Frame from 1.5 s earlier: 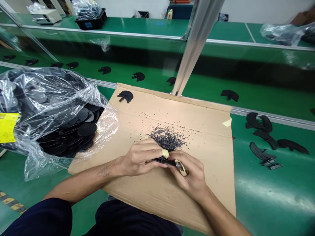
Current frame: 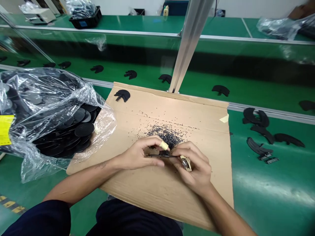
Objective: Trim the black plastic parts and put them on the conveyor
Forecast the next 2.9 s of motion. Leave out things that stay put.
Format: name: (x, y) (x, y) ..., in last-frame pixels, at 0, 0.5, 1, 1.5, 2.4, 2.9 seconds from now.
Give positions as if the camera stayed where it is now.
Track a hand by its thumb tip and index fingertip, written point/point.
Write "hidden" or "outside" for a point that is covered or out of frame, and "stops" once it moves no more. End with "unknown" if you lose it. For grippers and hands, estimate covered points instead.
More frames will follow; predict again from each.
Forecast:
yellow-handled cutters: (186, 163) (176, 153) (176, 154) (184, 152) (177, 154) (175, 156)
black plastic part with disc: (161, 155) (157, 149) (158, 152) (158, 149) (161, 154) (162, 158)
left hand: (164, 162)/(168, 149) (164, 153)/(167, 146) (164, 155)/(168, 149) (163, 152)/(165, 145) (162, 152)/(164, 149) (163, 155)/(163, 153)
right hand: (173, 155)/(172, 156) (176, 150)/(170, 145) (176, 148)/(172, 145) (174, 148)/(172, 145) (179, 149)/(171, 144) (175, 148)/(170, 146)

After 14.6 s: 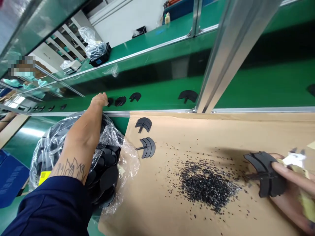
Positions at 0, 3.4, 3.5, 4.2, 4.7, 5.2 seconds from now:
yellow-handled cutters: hidden (271, 175) (270, 177) (283, 202) (285, 228) (264, 228)
curved black plastic part with stem: hidden (239, 170) (238, 172) (241, 196) (232, 208) (213, 202)
black plastic oval disc: hidden (125, 181) (125, 181) (130, 201) (202, 197) (193, 203)

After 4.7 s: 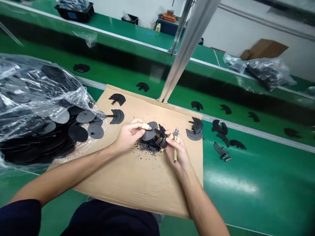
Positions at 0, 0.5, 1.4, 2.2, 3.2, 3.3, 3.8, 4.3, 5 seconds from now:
yellow-handled cutters: (176, 139) (170, 139) (166, 146) (163, 149) (161, 154) stops
curved black plastic part with stem: (161, 137) (154, 134) (154, 135) (153, 143) (149, 148) (149, 149) (149, 148) (150, 149) (147, 150)
black plastic oval disc: (150, 131) (145, 133) (143, 137) (148, 144) (141, 148) (141, 148) (143, 147) (145, 147) (141, 150)
left hand: (145, 129)/(150, 128) (144, 132)/(147, 128) (146, 134)/(147, 126) (148, 143)/(152, 139) (151, 150)/(151, 144) (150, 150)/(151, 144) (150, 149)/(152, 142) (151, 149)/(152, 143) (151, 153)/(152, 146)
right hand: (165, 138)/(166, 133) (158, 137)/(161, 134) (155, 138)/(160, 148) (152, 144)/(152, 141) (152, 148)/(148, 146) (151, 149)/(148, 147) (151, 149)/(148, 145) (152, 150)/(148, 146) (150, 150)/(149, 150)

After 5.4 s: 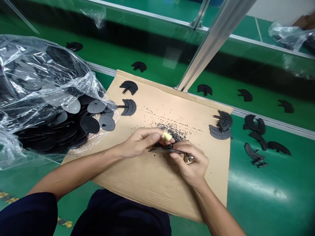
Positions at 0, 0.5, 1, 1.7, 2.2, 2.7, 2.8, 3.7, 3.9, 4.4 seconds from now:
yellow-handled cutters: (188, 158) (186, 159) (196, 148) (201, 160) (179, 143) (178, 147) (178, 147) (185, 152) (177, 161) (180, 150)
curved black plastic part with stem: (168, 149) (162, 160) (170, 142) (164, 139) (163, 140) (163, 143) (163, 143) (166, 142) (165, 144) (167, 147)
black plastic oval disc: (162, 151) (157, 162) (163, 143) (158, 138) (158, 140) (159, 142) (159, 142) (162, 142) (160, 143) (162, 147)
left hand: (164, 141)/(173, 144) (167, 156)/(168, 157) (169, 145)/(170, 135) (164, 140)/(168, 133) (164, 143)/(167, 135) (165, 146)/(169, 140) (164, 146)/(169, 139) (164, 142)/(163, 134) (162, 144)/(168, 138) (160, 145)/(168, 141)
right hand: (169, 150)/(170, 150) (170, 158)/(169, 159) (183, 145)/(183, 137) (197, 161)/(203, 148) (176, 143)/(178, 136) (175, 146)/(177, 140) (176, 146)/(176, 140) (175, 147)/(178, 146) (174, 153)/(174, 153) (180, 146)/(179, 144)

